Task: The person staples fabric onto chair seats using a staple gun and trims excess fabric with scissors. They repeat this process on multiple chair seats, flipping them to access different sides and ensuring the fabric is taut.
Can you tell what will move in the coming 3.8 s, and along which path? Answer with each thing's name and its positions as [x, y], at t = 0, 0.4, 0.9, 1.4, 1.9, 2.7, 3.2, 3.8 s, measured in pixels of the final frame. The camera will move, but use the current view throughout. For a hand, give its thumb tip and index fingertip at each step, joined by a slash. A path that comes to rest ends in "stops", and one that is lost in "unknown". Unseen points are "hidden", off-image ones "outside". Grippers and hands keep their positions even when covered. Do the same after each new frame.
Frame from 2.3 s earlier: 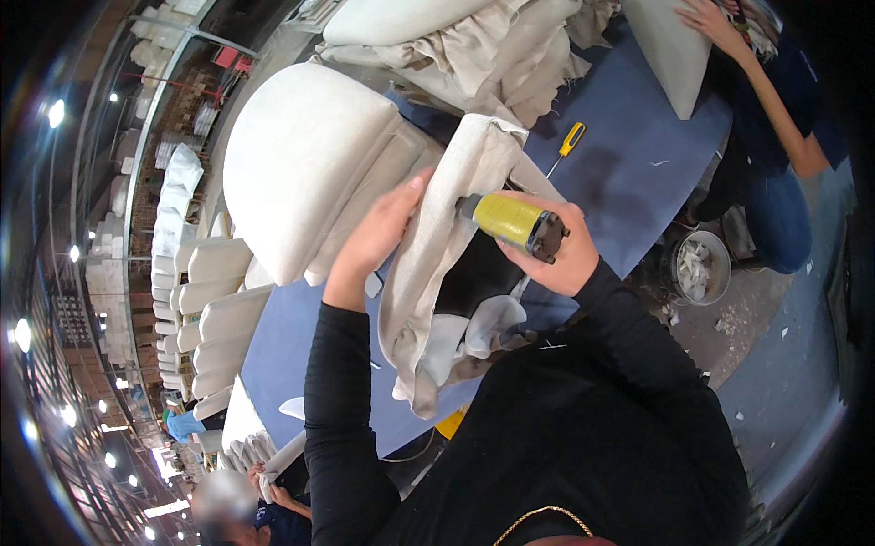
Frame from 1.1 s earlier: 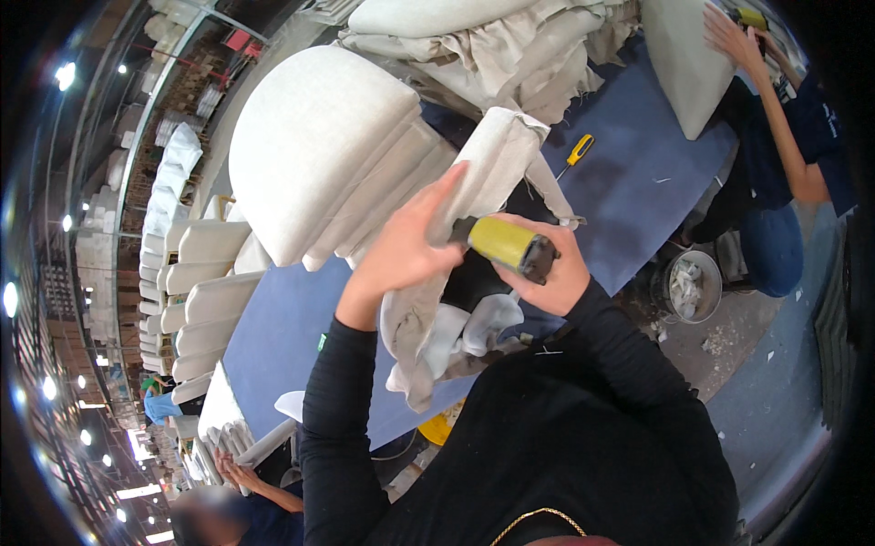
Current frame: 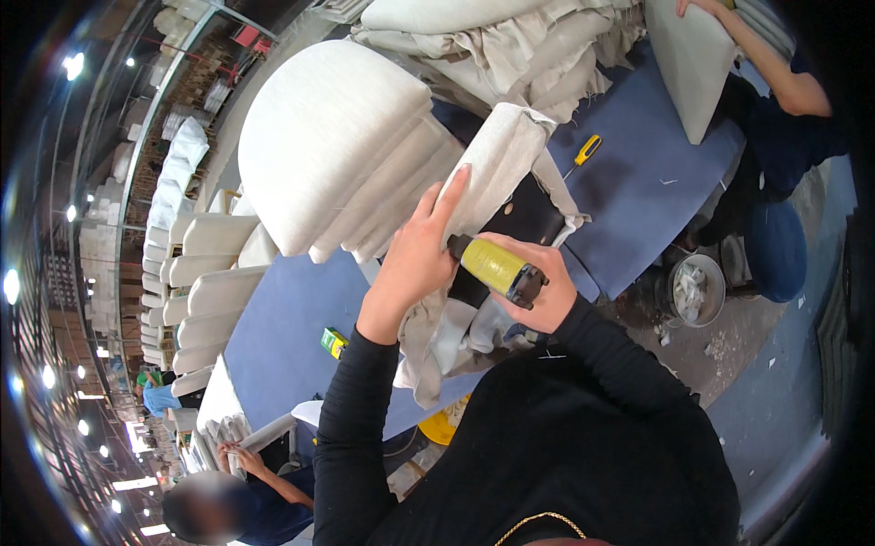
chair seat with beige fabric and black underside: [485, 246] [450, 271] [468, 362] [434, 395] [461, 331] [476, 312] [461, 330] [445, 335]
yellow pneumatic staple gun: [498, 269] [596, 231] [622, 219] [613, 233] [599, 251] stops
left hand: [449, 249]/[461, 172] [432, 312]/[399, 242] [428, 421]/[400, 388] [396, 428]/[379, 408] [459, 416]/[455, 416] [386, 406]/[396, 389] [439, 427]/[448, 406] [459, 418]/[460, 410]
right hand: [495, 290]/[482, 235] [586, 252]/[586, 230] [583, 238]/[590, 215] [536, 248]/[524, 250] [535, 263]/[541, 246] [478, 278]/[485, 222] [494, 251]/[512, 248] [455, 251]/[468, 249]

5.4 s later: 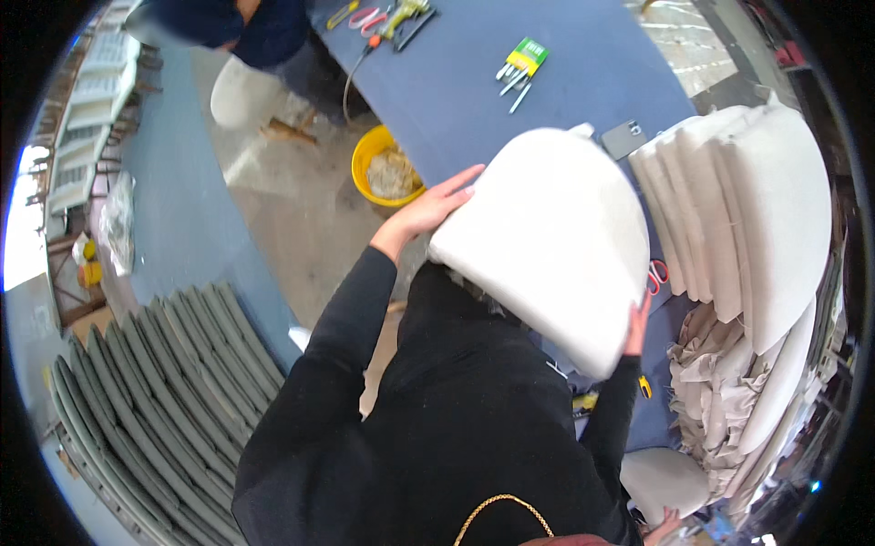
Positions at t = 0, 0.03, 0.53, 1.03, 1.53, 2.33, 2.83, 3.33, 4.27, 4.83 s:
chair seat with beige fabric and black underside: [547, 246] [552, 250] [658, 325] [590, 365] [596, 408] [657, 426] [648, 439] [656, 446] [670, 466] [659, 472]
scissors with red and white handles: [656, 274] [656, 274] [656, 274] [656, 274] [656, 274] [624, 265] [555, 277] [630, 377] [666, 469] [654, 467]
left hand: [468, 185]/[477, 176] [479, 180]/[492, 168] [638, 210]/[639, 205] [560, 254]/[558, 244] [623, 279]/[638, 270] [594, 256]/[608, 246] [539, 273]/[532, 266] [593, 360]/[597, 351] [626, 438]/[647, 428] [626, 424]/[644, 426]
right hand: [625, 297]/[637, 289] [631, 300]/[645, 292] [681, 418]/[718, 419] [536, 475]/[549, 476] [529, 477]/[528, 484] [612, 430]/[642, 475] [652, 497]/[670, 503] [672, 487]/[680, 486] [672, 490]/[670, 490] [652, 496]/[651, 494]

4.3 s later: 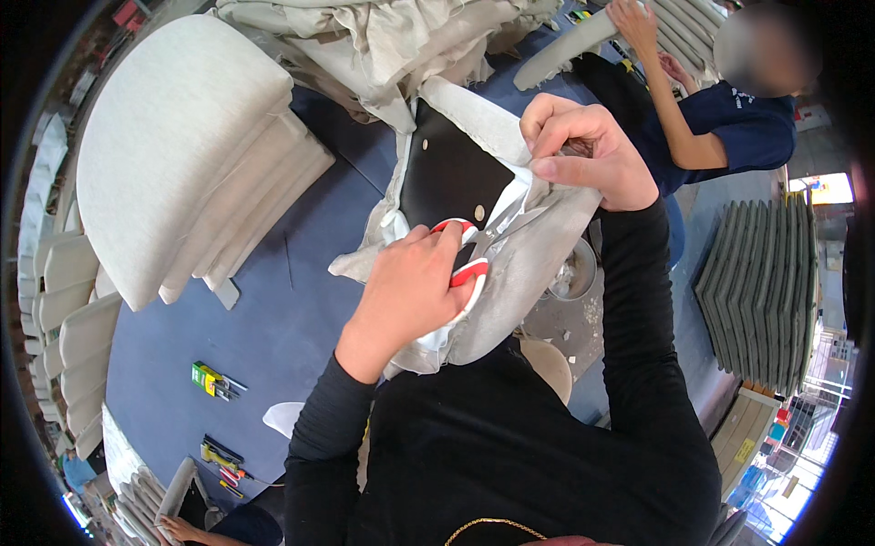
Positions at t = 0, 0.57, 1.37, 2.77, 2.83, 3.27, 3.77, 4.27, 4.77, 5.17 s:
chair seat with beige fabric and black underside: [479, 218] [485, 255] [469, 241] [445, 239] [443, 238] [456, 240] [474, 276] [491, 247] [493, 260] [495, 283]
scissors with red and white handles: [476, 246] [481, 251] [486, 257] [485, 309] [483, 312] [471, 326] [253, 192] [350, 184] [412, 224] [306, 323]
small beige fabric scrap: hidden hidden hidden hidden hidden hidden [460, 220] [585, 276] hidden hidden
left hand: [469, 274]/[453, 234] [456, 265]/[451, 239] [464, 271]/[460, 245] [465, 345]/[453, 321] [464, 345]/[451, 323] [458, 360]/[440, 354] [342, 203]/[334, 181] [435, 222]/[406, 220] [462, 238]/[440, 247] [344, 330]/[330, 334]
right hand: [538, 175]/[542, 173] [542, 247]/[543, 237] [527, 227]/[537, 224] [490, 209]/[499, 210] [486, 211]/[492, 209] [491, 196]/[492, 194] [495, 183]/[443, 184] [582, 270]/[576, 278] [510, 160]/[503, 116] [569, 309]/[539, 210]

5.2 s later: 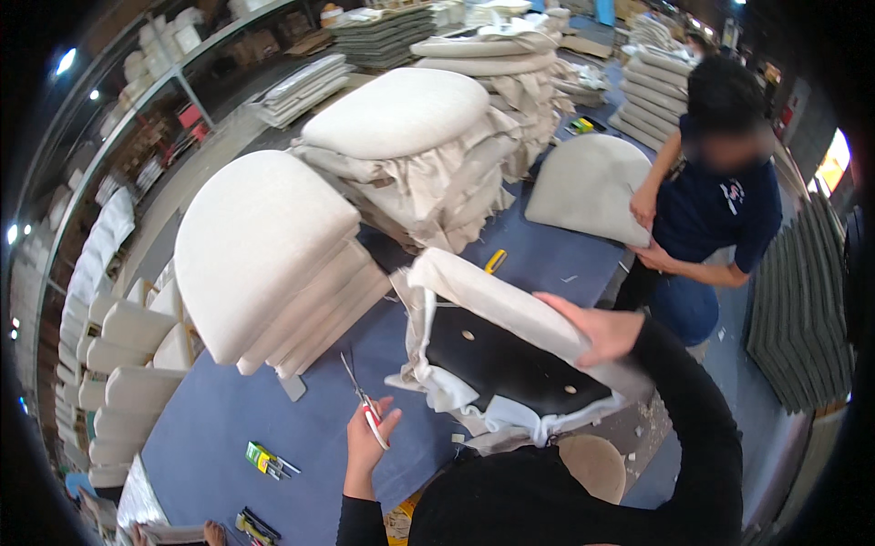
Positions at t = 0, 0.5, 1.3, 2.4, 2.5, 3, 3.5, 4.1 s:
chair seat with beige fabric and black underside: [513, 355] [456, 391] [429, 345] [421, 348] [419, 348] [414, 343] [430, 354] [451, 368]
scissors with red and white handles: [365, 403] [325, 386] [373, 349] [475, 417] [463, 403] [457, 388] [477, 385] [496, 388]
left hand: [397, 410]/[385, 415] [377, 408]/[347, 369] [399, 357]/[369, 347] [502, 440]/[499, 425] [492, 429]/[490, 415] [482, 419]/[475, 401] [500, 406]/[494, 393] [514, 409]/[508, 397]
right hand: [578, 367]/[538, 293] [564, 403]/[535, 344] [460, 334]/[458, 315] [448, 279]/[424, 253] [448, 278]/[424, 255] [448, 284]/[426, 260] [473, 306]/[451, 274] [505, 338]/[482, 326]

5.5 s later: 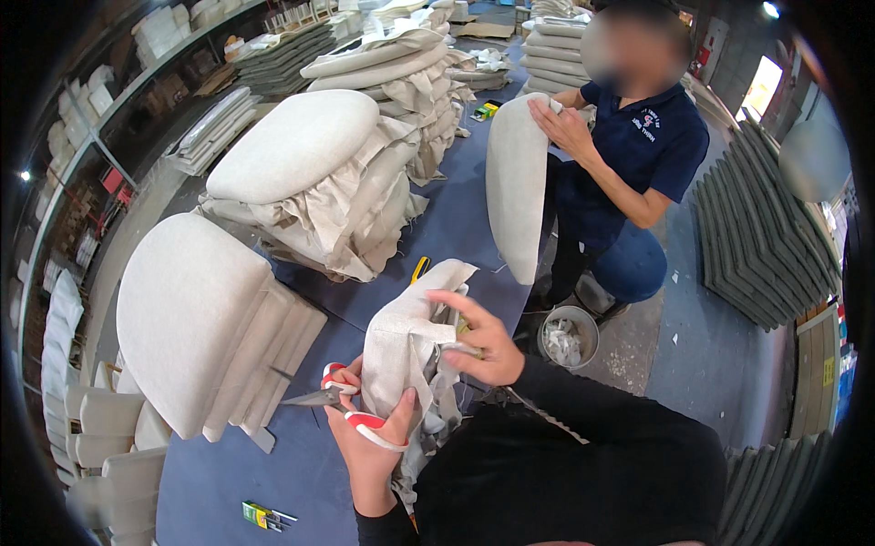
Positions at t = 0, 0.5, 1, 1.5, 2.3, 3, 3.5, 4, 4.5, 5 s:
chair seat with beige fabric and black underside: [410, 362] [420, 395] [352, 420] [328, 416] [326, 417] [318, 435] [318, 435] [327, 428] [329, 424] [321, 428]
scissors with red and white handles: [339, 400] [306, 447] [313, 458] [319, 466] stops
left hand: [416, 396]/[359, 380] [354, 454]/[343, 424] [336, 435]/[325, 434] [317, 379]/[303, 356] [351, 412]/[320, 421] [345, 428]/[336, 427] [335, 408]/[316, 412] [349, 407]/[324, 412] [339, 404]/[326, 404] [325, 413]/[321, 422]
right hand: [445, 360]/[440, 351] [456, 358]/[436, 321] [353, 368]/[335, 350] [312, 354]/[301, 340] [331, 381]/[308, 357] [333, 413]/[311, 410] [321, 400]/[299, 402] [328, 401]/[315, 394] [329, 402]/[311, 393] [304, 393]/[282, 361]

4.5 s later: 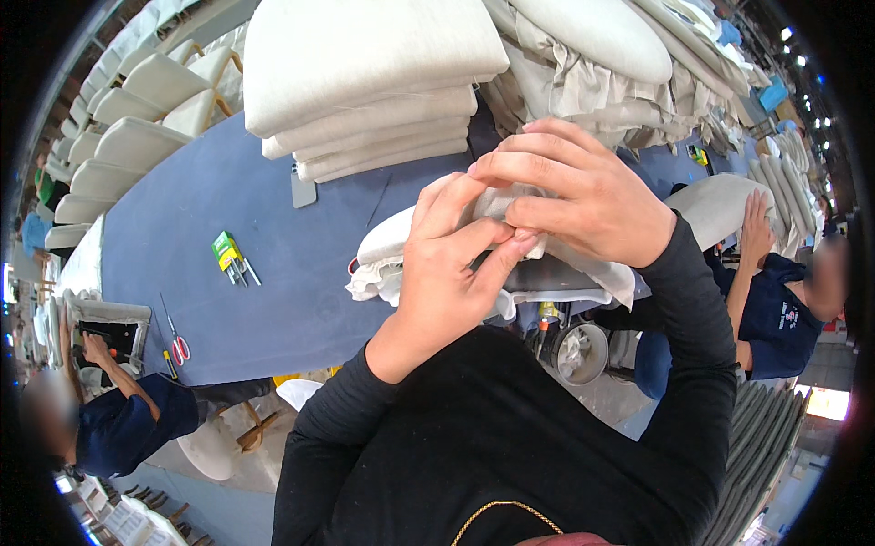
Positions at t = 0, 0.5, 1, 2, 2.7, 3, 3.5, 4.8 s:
chair seat with beige fabric and black underside: [495, 253] [481, 248] [490, 237] [491, 239] [521, 268] [517, 261] [471, 241] [478, 264]
left hand: [524, 244]/[512, 232] [502, 238]/[481, 241] [477, 237]/[458, 244] [478, 248]/[454, 255] [526, 295]/[547, 265] [518, 275]/[530, 245] [511, 235]/[495, 223] [544, 259]/[517, 248]
right hand: [523, 235]/[522, 211] [522, 204]/[508, 153] [488, 220]/[490, 158] [510, 215]/[493, 166] [541, 290]/[544, 210] [536, 270]/[539, 196] [520, 200]/[517, 152] [539, 240]/[551, 225]

